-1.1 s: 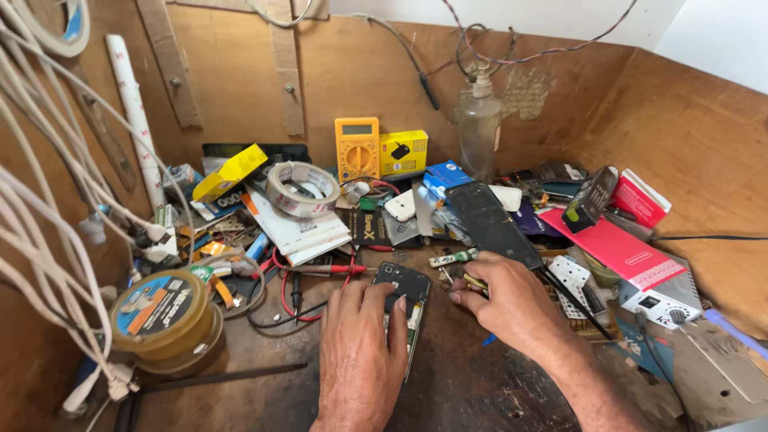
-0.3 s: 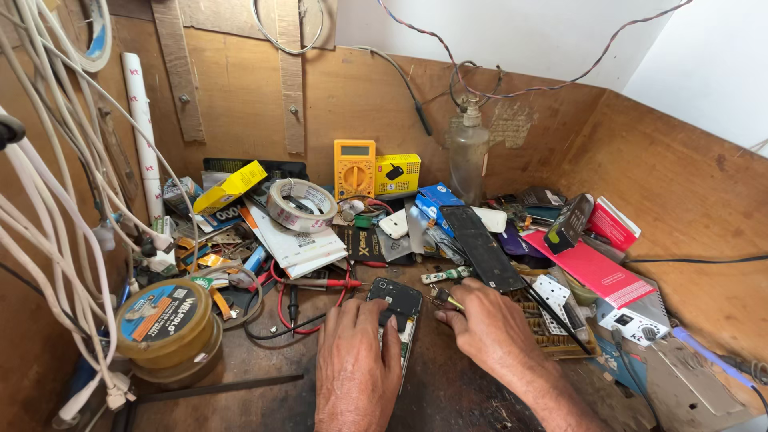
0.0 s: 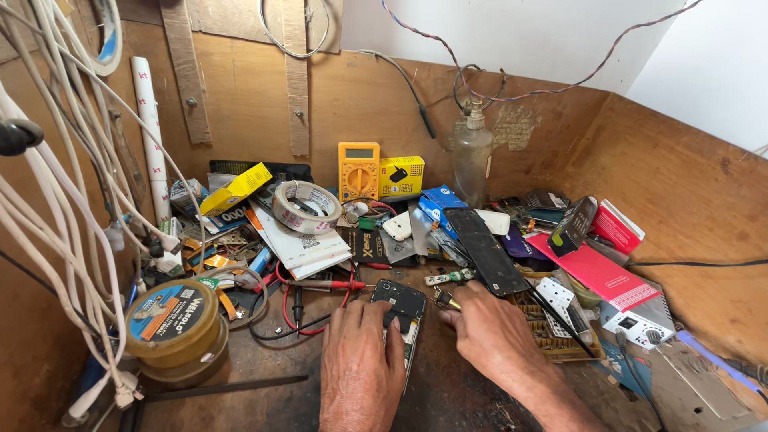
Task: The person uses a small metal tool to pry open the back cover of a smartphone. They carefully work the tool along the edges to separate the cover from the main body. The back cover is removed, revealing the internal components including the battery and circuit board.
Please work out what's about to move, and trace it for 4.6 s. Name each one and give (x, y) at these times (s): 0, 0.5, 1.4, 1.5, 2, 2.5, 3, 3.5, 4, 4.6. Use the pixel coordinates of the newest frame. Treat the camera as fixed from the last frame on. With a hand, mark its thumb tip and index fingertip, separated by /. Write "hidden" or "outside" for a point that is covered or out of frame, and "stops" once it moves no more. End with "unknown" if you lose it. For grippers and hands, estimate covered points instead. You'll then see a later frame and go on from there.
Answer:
small yellow metal screwdriver: (451, 302) (510, 253) (533, 256) (531, 256) (535, 233) (425, 268) (426, 261) (408, 257) (401, 265) (391, 265)
left hand: (394, 326)/(387, 302) (393, 326)/(386, 302) (391, 326)/(383, 304) (391, 326)/(384, 304) (418, 351)/(369, 296) (415, 352)/(367, 291) (416, 355)/(369, 298) (418, 361)/(363, 288) (424, 359)/(353, 279) (420, 362)/(354, 281)
right hand: (452, 315)/(461, 306) (491, 258)/(511, 264) (512, 264)/(524, 268) (510, 266)/(522, 270) (519, 237)/(519, 228) (428, 250)/(423, 249) (419, 265)/(443, 220) (401, 265)/(422, 222) (392, 276)/(411, 231) (376, 283)/(392, 231)

